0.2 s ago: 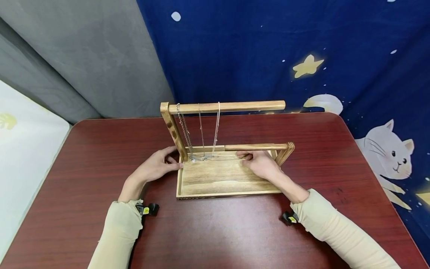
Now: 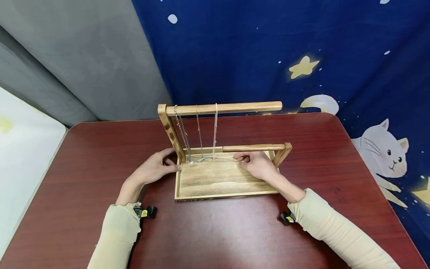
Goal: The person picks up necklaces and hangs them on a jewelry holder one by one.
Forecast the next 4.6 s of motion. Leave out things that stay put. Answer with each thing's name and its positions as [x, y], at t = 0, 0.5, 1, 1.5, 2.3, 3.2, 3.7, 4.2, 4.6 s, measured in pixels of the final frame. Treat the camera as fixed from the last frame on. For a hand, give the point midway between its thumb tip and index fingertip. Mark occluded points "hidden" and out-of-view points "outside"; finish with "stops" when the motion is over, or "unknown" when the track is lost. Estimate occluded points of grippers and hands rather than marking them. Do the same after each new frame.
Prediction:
thin silver necklace with dark pendant: [223, 158] [223, 160] [223, 161] [223, 162] [223, 166] [227, 169] [228, 168] [230, 170] [239, 177]
right hand: [233, 162] [233, 165] [233, 167] [233, 168] [233, 167] [234, 166] [234, 166] [234, 170] [237, 170]

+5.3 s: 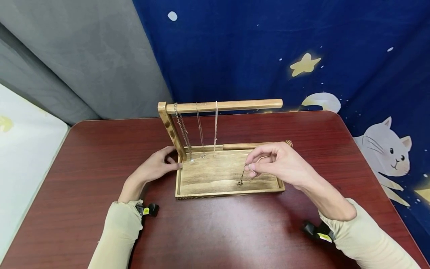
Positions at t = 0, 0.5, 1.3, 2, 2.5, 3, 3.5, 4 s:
thin silver necklace with dark pendant: [243, 173] [249, 163] [269, 155] [278, 144] [286, 130] [287, 123] [287, 114] hidden
right hand: [245, 166] [254, 161] [277, 148] [290, 137] [298, 125] [300, 112] [302, 98] unknown

